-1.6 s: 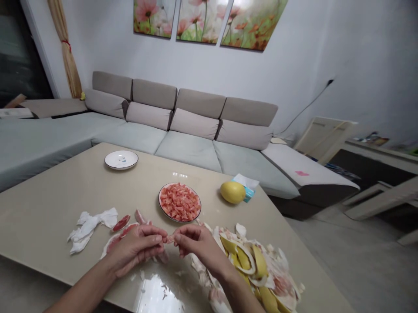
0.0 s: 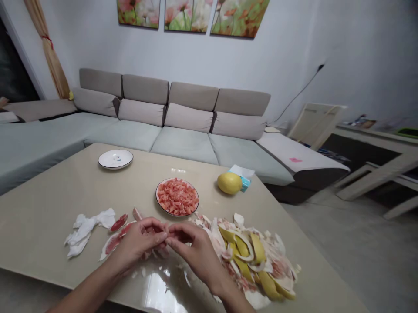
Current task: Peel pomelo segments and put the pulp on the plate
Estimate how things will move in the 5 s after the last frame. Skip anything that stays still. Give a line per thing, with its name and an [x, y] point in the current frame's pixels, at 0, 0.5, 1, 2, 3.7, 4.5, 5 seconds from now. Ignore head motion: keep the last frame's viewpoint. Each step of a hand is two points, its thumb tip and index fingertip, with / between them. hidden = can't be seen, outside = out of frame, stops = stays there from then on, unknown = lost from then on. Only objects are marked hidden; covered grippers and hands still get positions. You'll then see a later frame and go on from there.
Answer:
small piece of pink pomelo pulp: [163, 231] [164, 234] [163, 227] [189, 180] hidden hidden hidden
pomelo segment with white membrane: hidden hidden hidden hidden [186, 238] [213, 217] [216, 217]
left hand: [168, 231]/[165, 231] [174, 238]/[170, 233] [172, 230]/[170, 229] [197, 177]/[195, 175] unknown
right hand: [166, 240]/[165, 235] [170, 239]/[167, 239] [180, 226]/[179, 226] [208, 195]/[202, 194] [184, 246]/[184, 252] [213, 230]/[206, 226] [217, 231]/[209, 225]

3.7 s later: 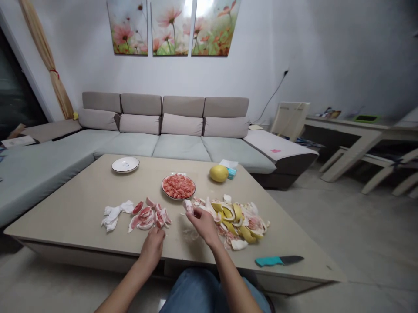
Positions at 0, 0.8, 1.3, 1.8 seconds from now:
pomelo segment with white membrane: [189, 207] [202, 185] stops
right hand: [188, 211]/[188, 216] [201, 191]/[198, 192] [204, 190]/[200, 191] [202, 193]/[199, 193]

